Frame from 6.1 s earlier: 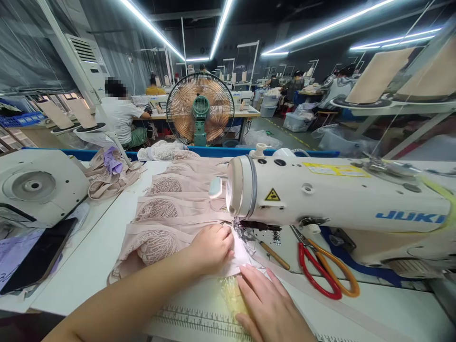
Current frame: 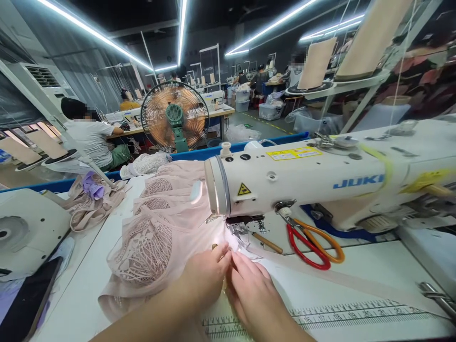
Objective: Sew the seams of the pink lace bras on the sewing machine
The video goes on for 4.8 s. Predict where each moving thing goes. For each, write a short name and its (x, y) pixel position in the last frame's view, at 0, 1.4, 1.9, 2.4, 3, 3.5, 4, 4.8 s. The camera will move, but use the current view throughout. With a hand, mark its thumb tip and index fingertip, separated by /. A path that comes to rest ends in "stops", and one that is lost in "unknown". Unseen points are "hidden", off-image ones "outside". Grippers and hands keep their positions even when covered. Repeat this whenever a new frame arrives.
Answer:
pink lace bra: (162, 261) (160, 260) (171, 269) (185, 281) (168, 280) (168, 269) (168, 260) (167, 254)
left hand: (220, 271)/(231, 253) (189, 246)/(202, 235) unknown

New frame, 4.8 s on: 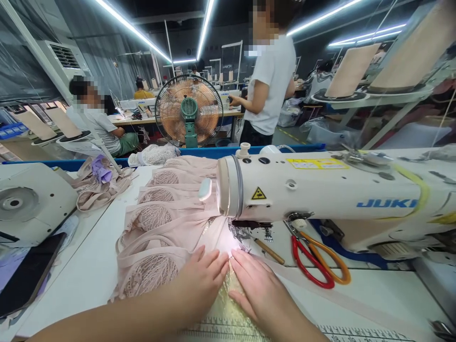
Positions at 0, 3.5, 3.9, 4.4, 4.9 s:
pink lace bra: (171, 245) (176, 179) stops
pink lace bra: hidden (216, 337) (164, 253) (164, 250) (162, 248)
left hand: (222, 293)/(231, 268) outside/(197, 294) (130, 227)/(128, 213) (211, 255)/(218, 240) (209, 258)/(218, 256)
right hand: (235, 284)/(229, 259) outside/(254, 303) (229, 250)/(221, 251) (237, 280)/(231, 279) (216, 298)/(221, 284)

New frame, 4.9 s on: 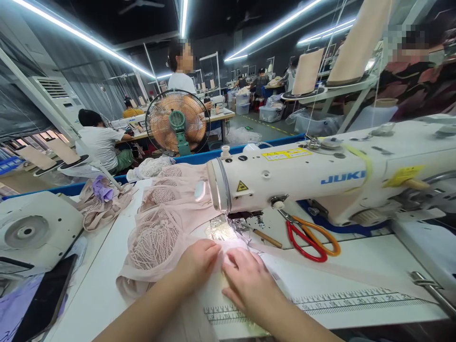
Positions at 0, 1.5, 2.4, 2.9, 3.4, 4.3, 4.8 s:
pink lace bra: (170, 253) (176, 250) (173, 249) (171, 243) (168, 242) (175, 264) (177, 256)
left hand: (214, 255)/(222, 252) (237, 248)/(229, 234) (219, 255)/(226, 246) (214, 241)/(221, 233) (203, 236)/(212, 228) (173, 223)/(175, 225) (217, 209)/(216, 209)
right hand: (225, 290)/(227, 277) (252, 323)/(237, 289) (230, 288)/(221, 261) unknown

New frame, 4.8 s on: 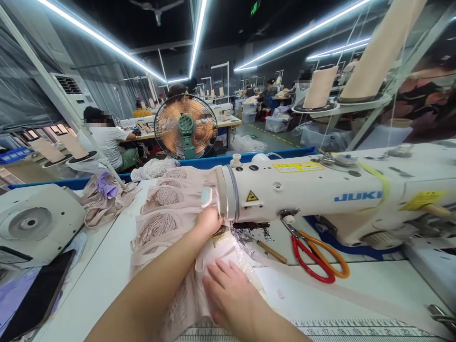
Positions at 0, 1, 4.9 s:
pink lace bra: (177, 261) (175, 253) (179, 193)
left hand: (220, 216)/(219, 215) (229, 257)/(231, 244) (147, 317)/(177, 285)
right hand: (207, 311)/(201, 280) (248, 303)/(236, 275) (277, 321)/(267, 292)

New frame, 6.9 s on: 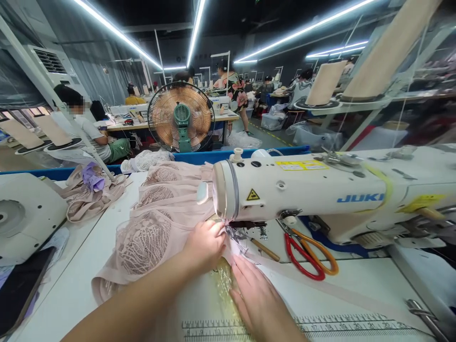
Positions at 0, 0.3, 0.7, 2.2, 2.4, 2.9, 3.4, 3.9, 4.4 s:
pink lace bra: (160, 256) (163, 256) (161, 251) (165, 296) (163, 288) (177, 288) (173, 280) (172, 273) (171, 273)
left hand: (224, 246)/(224, 242) (222, 268)/(230, 257) (221, 260)/(228, 253) (139, 256)/(153, 255) (140, 236)/(139, 242) (220, 230)/(219, 228) (217, 232)/(217, 236) (221, 254)/(223, 241) (224, 251)/(222, 240)
right hand: (237, 286)/(231, 265) (227, 273)/(223, 253) (236, 291)/(228, 266) unknown

